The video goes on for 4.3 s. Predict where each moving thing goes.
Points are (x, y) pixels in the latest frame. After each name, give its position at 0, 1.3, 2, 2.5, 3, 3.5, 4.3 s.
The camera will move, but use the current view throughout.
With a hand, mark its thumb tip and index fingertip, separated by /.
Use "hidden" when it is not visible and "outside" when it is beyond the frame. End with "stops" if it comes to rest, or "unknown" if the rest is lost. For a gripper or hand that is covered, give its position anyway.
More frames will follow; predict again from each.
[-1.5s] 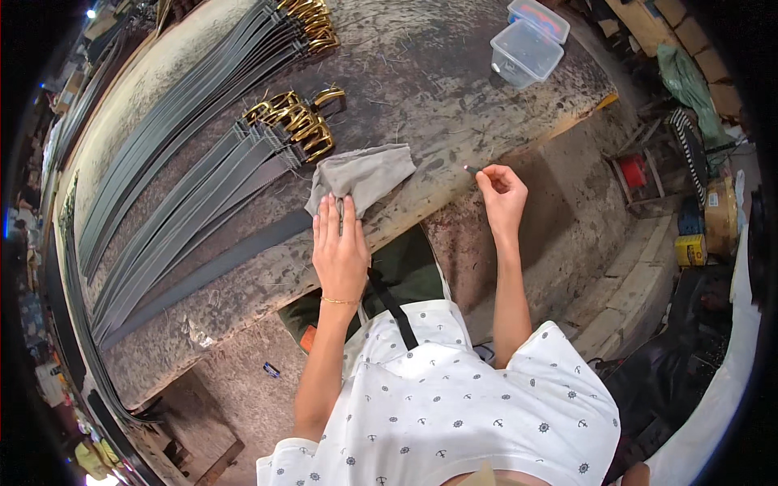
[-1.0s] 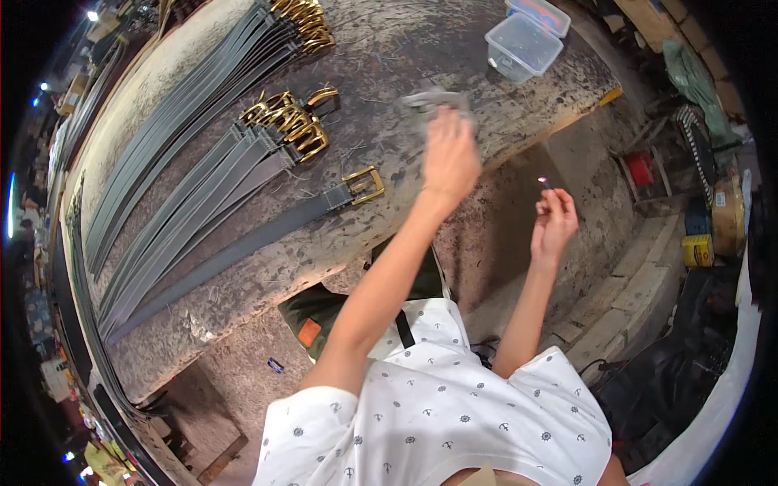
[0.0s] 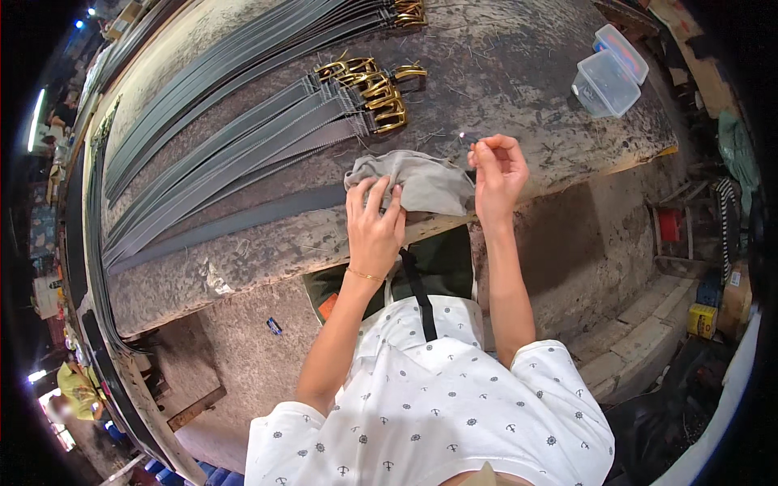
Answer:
gray cloth rag: (413, 181) (514, 175) stops
small stick with glowing tip: (469, 143) (486, 126) (460, 145) (425, 148) (441, 138) stops
gray belt with gold buckle: (267, 213) (268, 212) (243, 221) (251, 218) stops
left hand: (396, 207)/(396, 188) (401, 213)/(416, 185) (400, 186)/(412, 168) (398, 189)/(410, 172) (402, 188)/(408, 174) (441, 237)/(428, 198) (409, 214)/(403, 185)
right hand: (482, 142)/(487, 141) (493, 125)/(496, 125) (442, 133)/(446, 132) (440, 138)/(442, 139) stops

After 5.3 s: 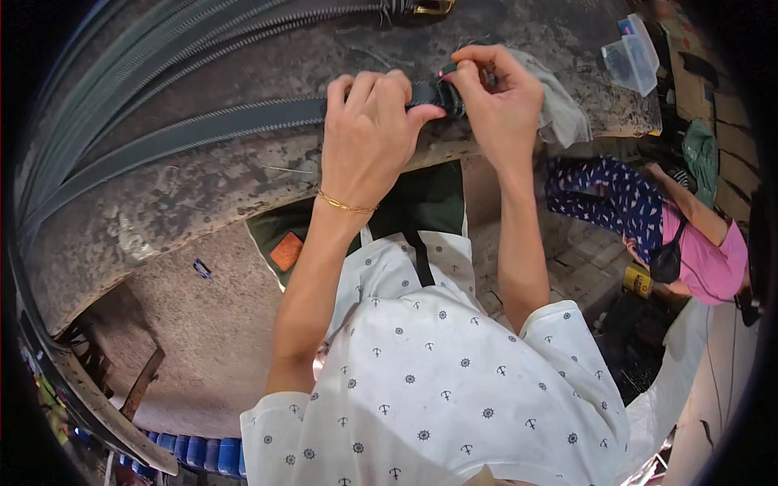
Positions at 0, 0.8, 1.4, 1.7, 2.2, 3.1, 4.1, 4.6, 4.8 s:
gray cloth rag: (553, 102) (553, 102) (553, 102) (553, 102) (553, 102) (427, 56) (412, 64) (385, 74) (244, 114)
small stick with glowing tip: (450, 69) (456, 80) (459, 81) (462, 80) (597, 87) (577, 109) (518, 64) (551, 117) (539, 121)
gray belt with gold buckle: (225, 123) (263, 121) (262, 123) (263, 120) (268, 116) (233, 123) stops
left hand: (441, 116)/(407, 87) (443, 122)/(407, 83) (434, 114)/(417, 87) (435, 117)/(412, 84) (446, 123)/(412, 76) (390, 124)/(399, 93) (379, 128)/(397, 96) (326, 110)/(332, 84) (233, 179)/(227, 159)
right hand: (460, 64)/(456, 59) (471, 74)/(465, 64) (474, 75)/(468, 67) (478, 75)/(472, 68) (582, 99)/(584, 80) (585, 121)/(581, 109) (527, 77)/(525, 75) (552, 128)/(558, 121) (547, 138)/(550, 131)

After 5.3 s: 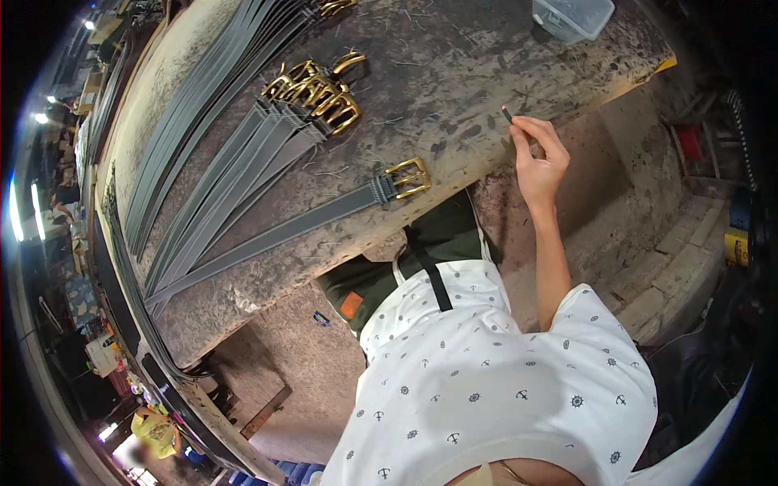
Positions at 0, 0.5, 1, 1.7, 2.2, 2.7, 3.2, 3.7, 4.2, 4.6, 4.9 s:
gray cloth rag: hidden hidden hidden hidden hidden hidden (394, 80) (428, 98) stops
small stick with glowing tip: (507, 115) (581, 136) (581, 152) (578, 161) (522, 131) (529, 126) (517, 127) (553, 133) (423, 124) (407, 71) outside
gray belt with gold buckle: (282, 232) (282, 232) (282, 232) (282, 232) (282, 232) (282, 232) (282, 232) (271, 238) (247, 248) (238, 251) (246, 223)
right hand: (512, 128)/(513, 120) (580, 147)/(582, 138) (581, 163)/(582, 155) (577, 170)/(579, 163) (528, 141)/(529, 132) (533, 132)/(531, 127) (527, 129)/(531, 131) (550, 137)/(542, 127) (429, 126)/(426, 122) (412, 68)/(414, 64) outside

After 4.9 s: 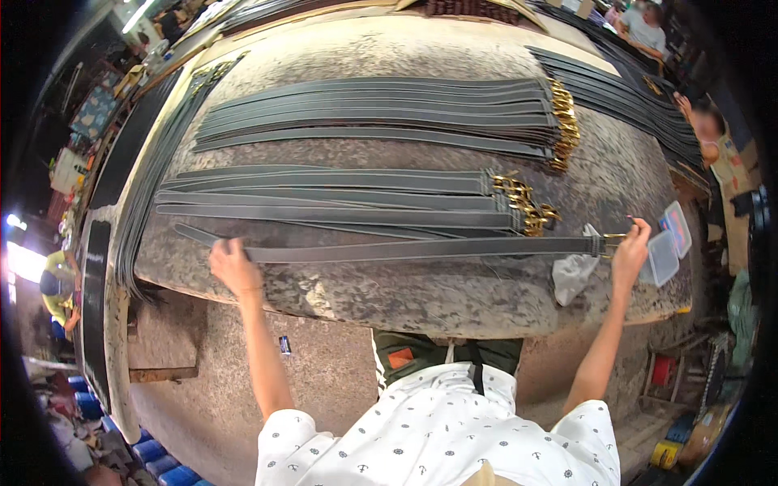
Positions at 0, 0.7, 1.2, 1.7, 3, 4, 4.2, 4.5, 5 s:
small stick with glowing tip: (632, 220) (608, 139) (607, 140) (608, 140) (594, 135) (593, 163) (594, 187) (562, 248) (556, 237)
gray belt with gold buckle: (407, 250) (379, 131) (366, 135) (353, 132) (426, 151) (430, 133) stops
left hand: (246, 253)/(241, 238) (215, 139)/(210, 124) (242, 147)/(231, 136) (238, 144)/(222, 131) (292, 142)/(292, 132) (504, 156)/(505, 145) (503, 154)/(501, 141) (476, 174)/(472, 167) (454, 228)/(452, 201)
right hand: (637, 225)/(637, 219) (609, 139)/(613, 137) (606, 144)/(611, 140) (606, 144)/(611, 140) (594, 144)/(600, 141) (594, 169)/(593, 166) (594, 193)/(592, 188) (566, 253)/(563, 250) (560, 243)/(559, 240)

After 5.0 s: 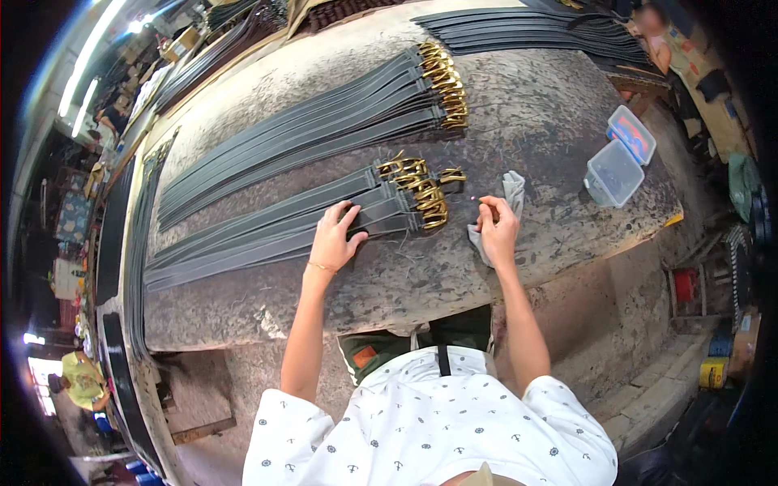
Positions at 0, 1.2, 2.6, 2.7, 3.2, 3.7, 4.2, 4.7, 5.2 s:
small stick with glowing tip: (477, 199) (503, 252) (461, 299) (462, 299) (465, 296) (485, 269) (475, 280) stops
gray belt with gold buckle: (277, 238) (343, 303) stops
left hand: (365, 230)/(355, 205) (464, 304)/(464, 299) (452, 308)/(452, 305) (452, 308)/(452, 305) (450, 309)/(450, 305) (466, 273)/(463, 267) (459, 288)/(459, 283) stops
right hand: (483, 204)/(481, 201) (507, 258)/(506, 252) (469, 301)/(472, 298) (469, 302)/(472, 298) (472, 298)/(475, 295) (492, 272)/(492, 265) (482, 284)/(485, 279) stops

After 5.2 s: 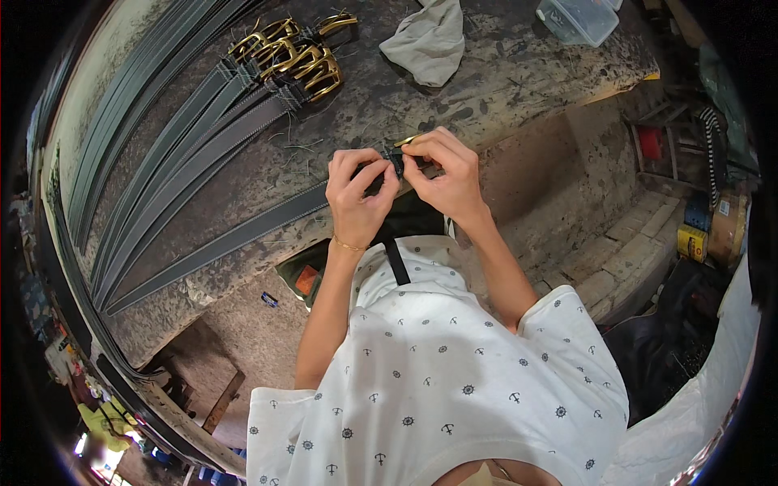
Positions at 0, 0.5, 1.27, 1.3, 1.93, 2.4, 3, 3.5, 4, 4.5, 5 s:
gray cloth rag: (425, 44) (425, 44) (439, 30) (440, 31) (441, 31) (438, 30) (538, 118) (422, 55) stops
small stick with glowing tip: (396, 151) (425, 145) (526, 113) (523, 114) (531, 114) (546, 121) (586, 151) (560, 149) (435, 124) (411, 148) (410, 151)
gray belt with gold buckle: (253, 228) (255, 226) (247, 215) (247, 215) (247, 215) (247, 215) (247, 215) (247, 215) (257, 211) (272, 201) (274, 204)
left hand: (385, 168)/(383, 162) (373, 184)/(368, 168) (455, 44)/(450, 9) (455, 44)/(450, 10) (455, 44)/(450, 12) (454, 43)/(449, 12) (519, 143)/(530, 124) (372, 127)/(370, 99) (401, 162)/(391, 139) (393, 165)/(390, 144) (393, 163)/(391, 142)
right hand: (411, 159)/(411, 150) (433, 152)/(434, 139) (530, 124)/(532, 118) (527, 126)/(528, 119) (537, 120)/(536, 113) (559, 126)/(563, 140) (588, 156)/(587, 145) (568, 159)/(564, 144) (442, 131)/(439, 118) (422, 151)/(422, 145) (420, 156)/(421, 147)

